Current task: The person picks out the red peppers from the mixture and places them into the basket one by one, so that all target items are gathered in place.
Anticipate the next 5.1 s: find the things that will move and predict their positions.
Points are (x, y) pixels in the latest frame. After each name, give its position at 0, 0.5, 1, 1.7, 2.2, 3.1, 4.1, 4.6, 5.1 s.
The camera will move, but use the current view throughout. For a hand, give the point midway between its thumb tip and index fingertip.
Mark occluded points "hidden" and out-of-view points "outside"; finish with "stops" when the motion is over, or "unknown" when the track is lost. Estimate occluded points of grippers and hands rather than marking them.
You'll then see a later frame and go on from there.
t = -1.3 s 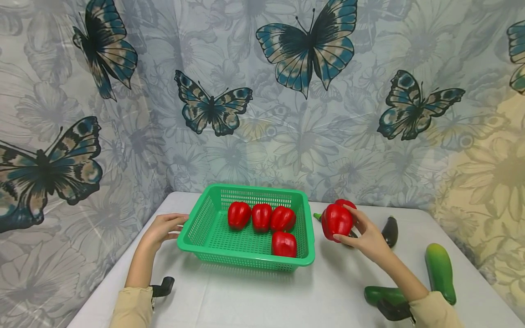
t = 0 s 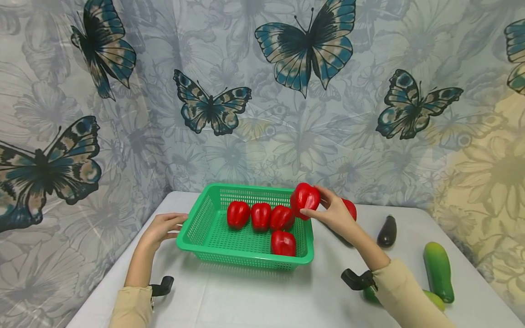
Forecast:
red bell pepper: (305, 201) (292, 199) (282, 201) (266, 216) (264, 220) (259, 230) (257, 238) stops
right hand: (317, 198) (303, 195) (289, 196) (274, 210) (269, 219) (263, 228) (262, 238) (262, 238) (264, 226)

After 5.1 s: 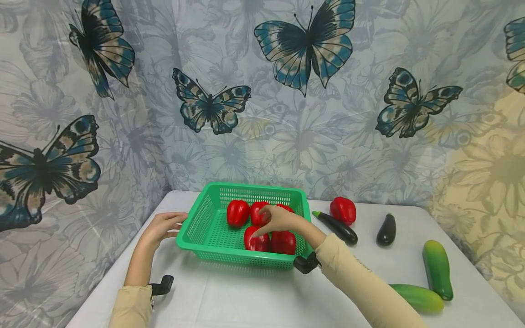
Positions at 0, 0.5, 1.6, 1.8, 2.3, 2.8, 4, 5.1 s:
red bell pepper: (343, 210) (343, 210) (343, 210) (343, 210) (343, 210) (342, 209) (344, 208) (351, 203)
right hand: (263, 225) (271, 210) (319, 189) (328, 190) (345, 195) (351, 205) (356, 208) (361, 199)

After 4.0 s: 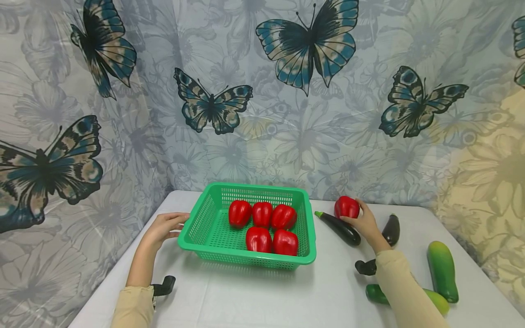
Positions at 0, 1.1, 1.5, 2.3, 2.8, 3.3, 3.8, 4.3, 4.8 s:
red bell pepper: (347, 209) (354, 204) (343, 199) (318, 191) (295, 188) (277, 192) (262, 199) (251, 206) (244, 213)
right hand: (359, 208) (364, 200) (353, 194) (326, 186) (304, 183) (286, 186) (270, 192) (258, 199) (251, 206)

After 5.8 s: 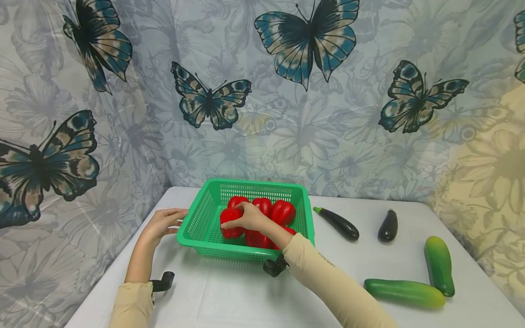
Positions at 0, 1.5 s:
red bell pepper: (232, 223) (233, 234)

